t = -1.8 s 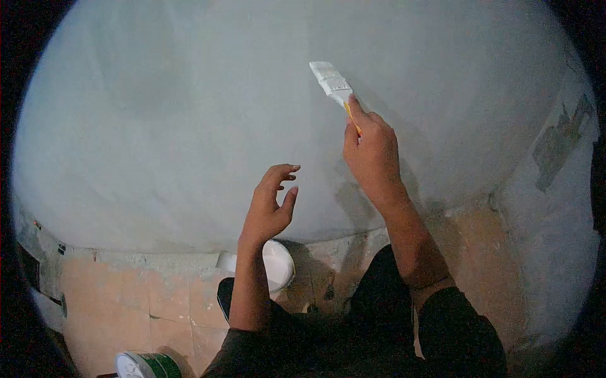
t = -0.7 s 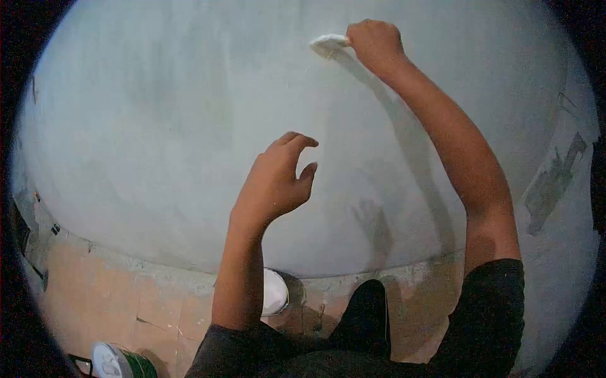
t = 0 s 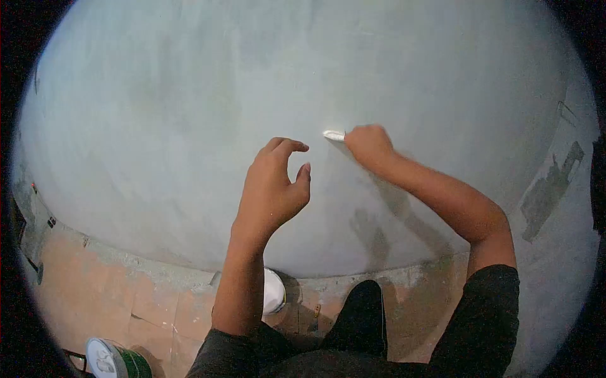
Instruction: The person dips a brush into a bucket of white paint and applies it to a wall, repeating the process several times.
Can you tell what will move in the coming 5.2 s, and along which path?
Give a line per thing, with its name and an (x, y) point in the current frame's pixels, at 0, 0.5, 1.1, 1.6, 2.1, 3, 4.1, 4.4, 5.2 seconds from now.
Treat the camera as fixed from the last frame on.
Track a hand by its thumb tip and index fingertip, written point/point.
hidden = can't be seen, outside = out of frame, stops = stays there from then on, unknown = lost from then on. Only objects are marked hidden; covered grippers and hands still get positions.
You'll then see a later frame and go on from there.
paintbrush with yellow-orange handle: (342, 137) (366, 19) (339, 142) (341, 24) (333, 165) (338, 136) (344, 84) (325, 175) (349, 56)
left hand: (303, 165)/(302, 150) (310, 169)/(310, 152) (314, 184)/(313, 167) (312, 193)/(311, 177) (300, 203)/(300, 187) (309, 231)/(309, 215) (312, 232)/(313, 217) (320, 234)/(322, 219) (321, 231)/(325, 214)
right hand: (358, 143)/(360, 141) (370, 21)/(382, 17) (352, 149)/(351, 146) (356, 30)/(358, 32) (337, 169)/(339, 180) (343, 154)/(344, 146) (346, 94)/(334, 107) (326, 179)/(317, 194) (347, 51)/(342, 63)

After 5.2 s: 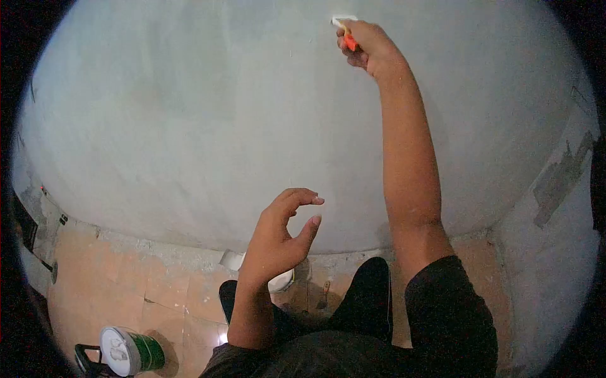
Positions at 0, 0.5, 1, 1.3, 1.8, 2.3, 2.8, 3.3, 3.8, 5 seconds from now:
paintbrush with yellow-orange handle: (347, 30) (326, 156) (328, 106) (334, 36) (325, 180) (332, 115) (328, 160) (330, 104) (319, 76) (329, 130)
right hand: (345, 25)/(340, 38) (326, 160)/(321, 181) (329, 103)/(332, 107) (333, 50)/(328, 67) (324, 185)/(320, 201) (334, 113)/(336, 115) (327, 165)/(325, 179) (330, 103)/(332, 103) (317, 86)/(315, 102) (329, 139)/(325, 154)

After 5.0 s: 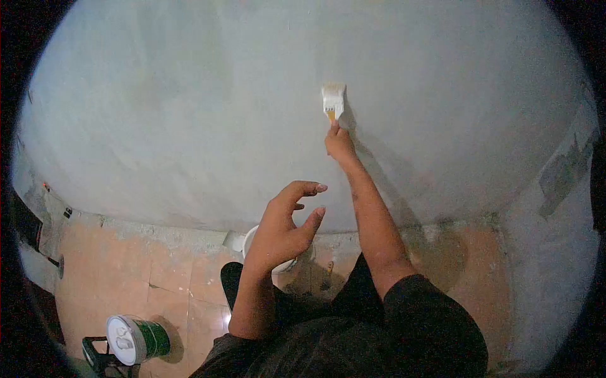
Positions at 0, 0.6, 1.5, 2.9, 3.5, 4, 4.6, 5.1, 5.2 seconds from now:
paintbrush with yellow-orange handle: (332, 112) (330, 181) (330, 188) (278, 254) (279, 251) (279, 249) (285, 254) (291, 249) (295, 248)
left hand: (321, 210)/(324, 190) (317, 231)/(318, 217) (322, 250)/(322, 240) (246, 231)/(243, 226) (250, 233)/(247, 227) (250, 232)/(247, 227) (252, 233)/(248, 228) (258, 236)/(254, 231) (258, 236)/(254, 230)
right hand: (332, 122)/(328, 136) (329, 180)/(327, 191) (329, 193)/(326, 205) (282, 254)/(281, 257) (274, 250)/(277, 249) (276, 250)/(279, 250) (287, 258)/(286, 260) (298, 255)/(299, 253) (302, 252)/(302, 250)

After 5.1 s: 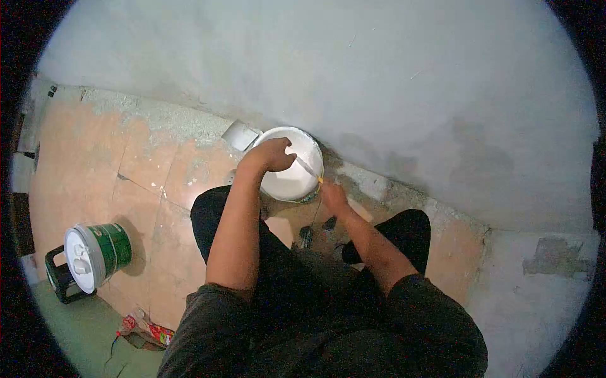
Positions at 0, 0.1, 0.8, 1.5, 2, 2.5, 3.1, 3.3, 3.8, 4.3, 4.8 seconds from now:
paintbrush with yellow-orange handle: (317, 177) (320, 176) (322, 171) (320, 171) (316, 171) (357, 170) (441, 134) (416, 146) (508, 121) (395, 154) (506, 130)
left hand: (293, 156)/(287, 144) (294, 155)/(287, 143) (295, 154)/(287, 142) (294, 154)/(287, 143) (275, 154)/(276, 144) (281, 161)/(286, 159) (362, 187)/(375, 179) (381, 195)/(397, 184) (399, 193)/(423, 180) (399, 194)/(423, 183) (406, 192)/(426, 184)
right hand: (324, 188)/(325, 185) (328, 185)/(328, 182) (331, 182)/(332, 178) (330, 181)/(331, 177) (322, 182)/(320, 182) (358, 185)/(351, 184) (440, 146)/(426, 147) (417, 152)/(402, 158) (508, 130)/(493, 138) (394, 155)/(385, 164) (502, 140)/(484, 151)

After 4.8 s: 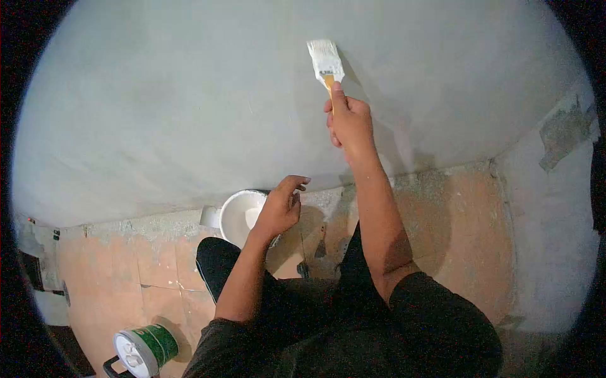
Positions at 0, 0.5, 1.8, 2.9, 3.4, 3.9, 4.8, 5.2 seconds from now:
paintbrush with yellow-orange handle: (329, 79) (317, 173) (306, 114) (309, 78) (301, 135) (312, 139) (316, 173) (329, 111)
left hand: (294, 198)/(307, 181) (300, 197)/(313, 182) (278, 189)/(289, 174) (283, 191)/(293, 175) (282, 192)/(292, 176) (279, 188)/(289, 173) (285, 189)/(294, 174) (290, 194)/(299, 180)
right hand: (333, 91)/(326, 116) (314, 173)/(312, 186) (308, 103)/(305, 123) (311, 74)/(309, 101) (301, 143)/(303, 155) (316, 132)/(312, 153) (316, 175)/(317, 188) (334, 117)/(330, 144)

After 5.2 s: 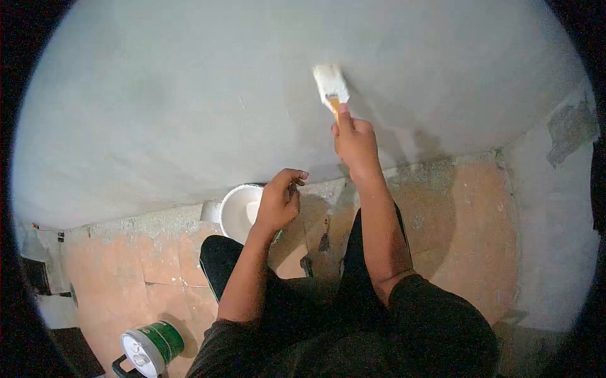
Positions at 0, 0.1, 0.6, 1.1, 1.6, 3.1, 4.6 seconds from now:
paintbrush with yellow-orange handle: (334, 101) (333, 98) (316, 167) (319, 108) (305, 67) (307, 156) (310, 152)
left hand: (293, 191)/(302, 176) (294, 190)/(303, 175) (297, 187)/(306, 172) (293, 184)/(306, 168) (286, 187)/(298, 171) (278, 191)/(288, 175) (306, 178)/(313, 181)
right hand: (340, 107)/(335, 136) (335, 111)/(330, 135) (311, 177)/(313, 187) (323, 104)/(319, 128) (307, 77)/(307, 101) (306, 165)/(308, 177) (313, 161)/(305, 171)

